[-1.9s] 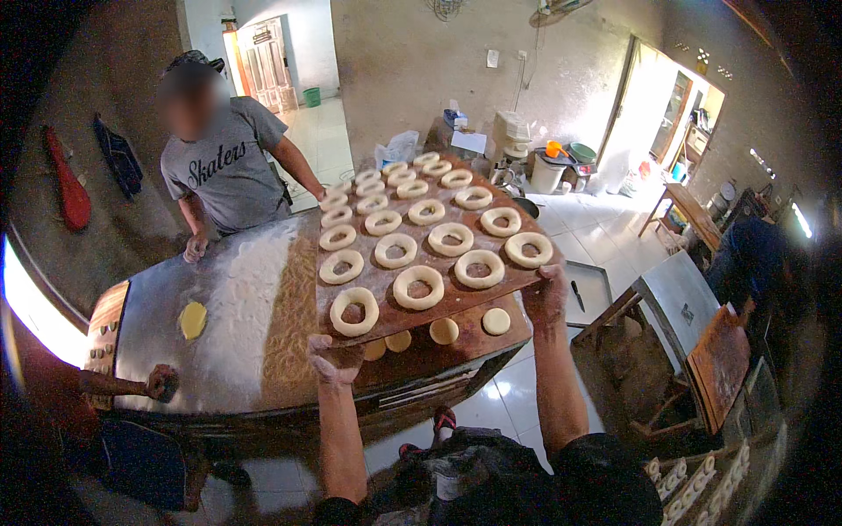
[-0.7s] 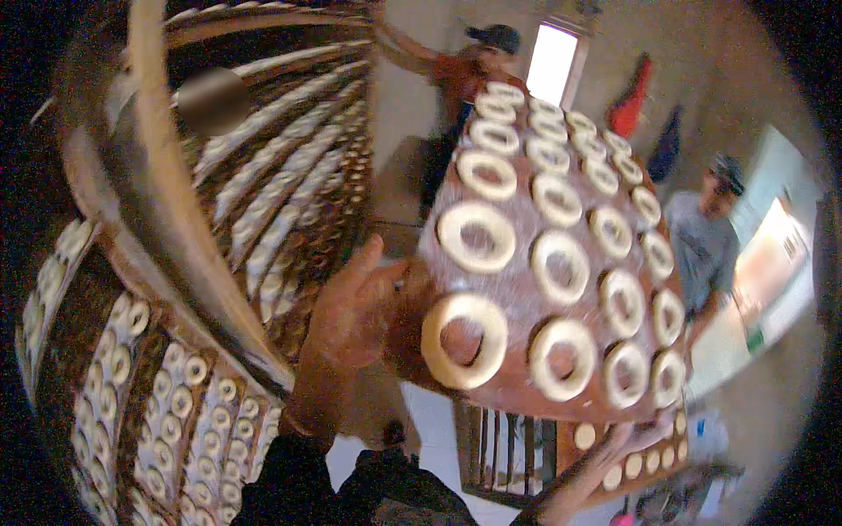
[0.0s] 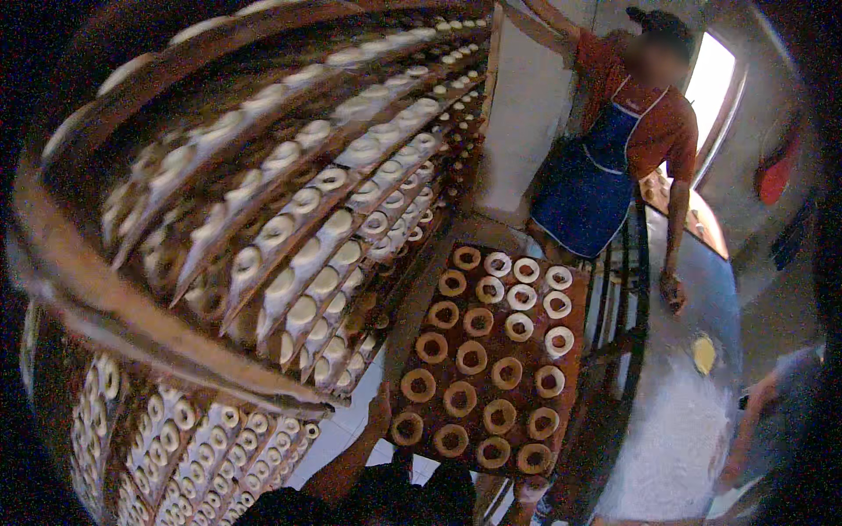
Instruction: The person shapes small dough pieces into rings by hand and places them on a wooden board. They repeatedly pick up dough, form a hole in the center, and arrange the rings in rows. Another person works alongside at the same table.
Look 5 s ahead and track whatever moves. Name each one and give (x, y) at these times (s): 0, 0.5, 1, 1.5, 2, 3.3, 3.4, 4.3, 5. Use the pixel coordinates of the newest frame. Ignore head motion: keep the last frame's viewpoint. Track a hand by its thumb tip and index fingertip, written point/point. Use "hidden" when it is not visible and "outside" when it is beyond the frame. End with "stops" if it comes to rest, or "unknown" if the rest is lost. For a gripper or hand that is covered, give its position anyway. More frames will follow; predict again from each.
wooden board of dough rings: (489, 355) (472, 318) (448, 301) (447, 296) (415, 284) hidden hidden hidden hidden
round dough piece: hidden hidden hidden hidden hidden hidden hidden outside (662, 430)
round dough piece: hidden hidden hidden hidden hidden hidden hidden outside (638, 477)
left hand: (390, 397)/(391, 390) (424, 375)/(420, 375) (461, 346)/(457, 346) (469, 337)/(463, 338) (400, 332)/(395, 324) (432, 351)/(435, 342) (453, 370)/(457, 362) outside (646, 449)/(662, 450)
right hand: (531, 448)/(522, 444) (518, 339)/(512, 342) (505, 310)/(500, 315) (498, 289)/(494, 296) (466, 267)/(461, 271) (468, 306)/(480, 302) (484, 327)/(500, 322) outside (633, 472)/(643, 477)

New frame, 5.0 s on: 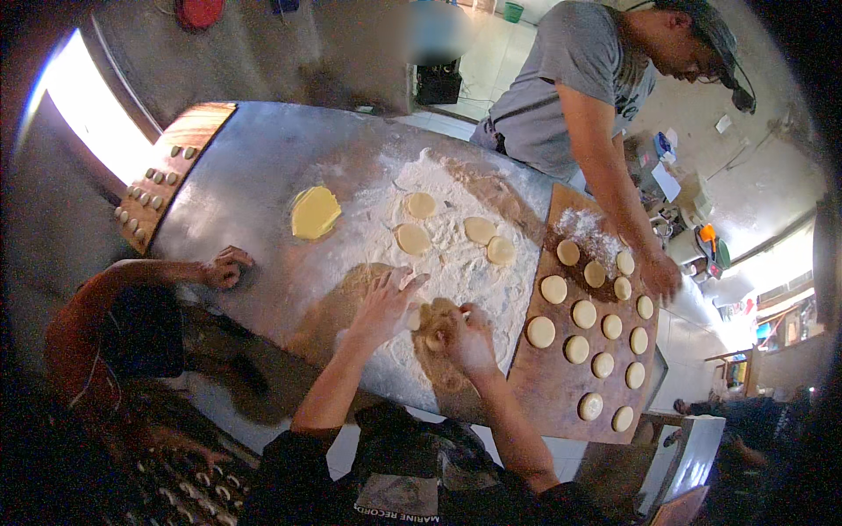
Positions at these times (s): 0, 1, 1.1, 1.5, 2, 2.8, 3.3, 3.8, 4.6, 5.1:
round dough piece: (392, 292) (410, 296) (410, 296) (410, 296) (410, 296) (410, 296) (410, 296) (410, 296) hidden hidden
round dough piece: (447, 326) (466, 321) (439, 256) stops
round dough piece: (541, 331) (541, 331) (541, 322) (471, 294) (477, 277) stops
round dough piece: (591, 406) (589, 399) (585, 400) (511, 313) (461, 314) stops
round dough piece: (576, 348) (576, 348) (576, 348) (576, 348) (569, 338) (472, 347) (414, 348) stops
round dough piece: (603, 364) (603, 364) (603, 364) (603, 364) (597, 356) (467, 255) stops
round dough piece: (554, 289) (554, 289) (554, 289) (554, 289) (554, 289) (546, 272) (507, 295) (507, 295) hidden hidden
round dough piece: (584, 314) (584, 314) (584, 314) (584, 314) (584, 314) (584, 314) (547, 273) (415, 240) (404, 249) (404, 249)
round dough piece: (612, 326) (612, 326) (612, 326) (612, 326) (612, 326) (612, 326) (612, 326) (612, 326) (512, 291) (511, 292)
round dough piece: (622, 418) (622, 418) (622, 418) (622, 418) (622, 418) (622, 418) (622, 418) (622, 418) (562, 329) (402, 291)
left hand: (413, 309)/(420, 283) (513, 327)/(512, 313) (546, 329)/(541, 314) (482, 301)/(476, 286) (568, 336)/(561, 326) (543, 293)/(538, 278) (482, 298)/(474, 284) (440, 253)/(443, 242) (509, 314)/(510, 300) (428, 315)/(433, 305)
right hand: (439, 333)/(450, 310) (588, 396)/(596, 400) (589, 399)/(597, 403) (507, 317)/(515, 301) (602, 352)/(614, 354) (600, 347)/(602, 351) (548, 268)/(553, 261) (594, 317)/(597, 318) (568, 334)/(578, 319) (578, 314)/(581, 310)

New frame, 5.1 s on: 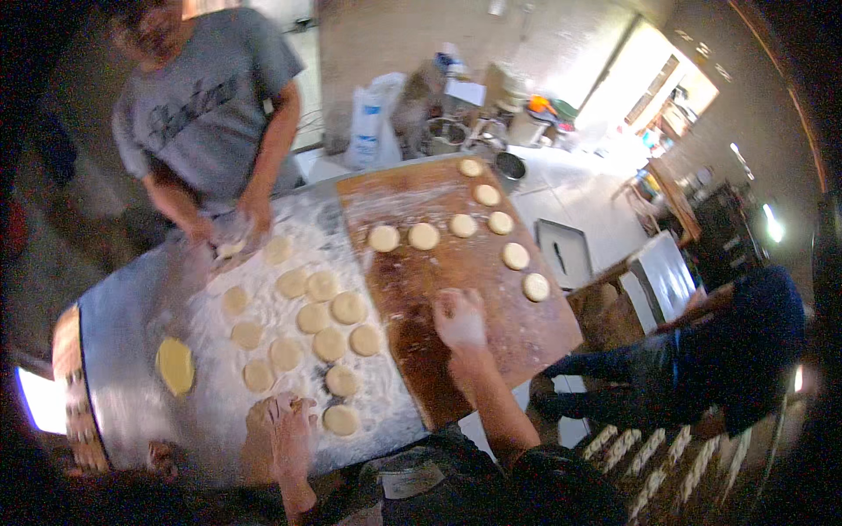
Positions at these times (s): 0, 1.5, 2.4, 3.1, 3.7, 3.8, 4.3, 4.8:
round dough piece: (516, 256) (291, 321) hidden hidden hidden hidden hidden hidden
round dough piece: (383, 238) (383, 238) (357, 250) (243, 337) hidden hidden hidden hidden
round dough piece: (424, 235) (424, 235) (377, 240) (272, 302) hidden hidden hidden hidden
left hand: (316, 412)/(314, 400) (264, 405)/(264, 389) (364, 259)/(356, 247) (256, 342)/(250, 324) (299, 323)/(303, 317) (305, 318)/(310, 312) (365, 304)/(366, 302) (534, 372)/(540, 356)
right hand: (444, 305)/(446, 297) (289, 329)/(288, 318) (381, 240)/(381, 230) (268, 308)/(269, 299) (650, 316)/(643, 312) (649, 313)/(641, 309) (614, 322)/(608, 320) (630, 309)/(625, 306)

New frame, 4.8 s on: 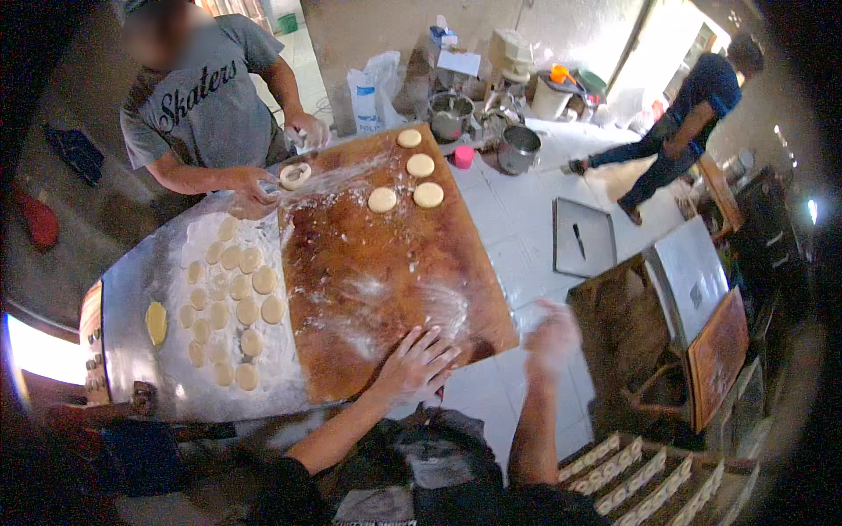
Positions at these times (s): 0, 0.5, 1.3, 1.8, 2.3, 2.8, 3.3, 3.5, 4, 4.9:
round dough piece: (246, 376) (246, 376) (246, 376) (246, 376) (246, 376) (246, 376) (246, 376) (242, 376) (234, 349) (222, 346)
left hand: (445, 368)/(453, 351) (377, 293)/(378, 285) (292, 414)/(294, 411) (299, 427)/(301, 424) (362, 305)/(344, 280) (378, 313)/(364, 291) (327, 407)/(329, 392) (256, 390)/(249, 379) (236, 356)/(242, 350) (239, 350)/(223, 332)
right hand: (588, 309)/(582, 304) (581, 245)/(573, 239) (389, 176)/(380, 174) (480, 184)/(464, 184) (373, 252)/(379, 237) (355, 258)/(355, 234) (332, 316)/(334, 294) (312, 341)/(321, 331) (251, 355)/(250, 337) (225, 336)/(232, 334)

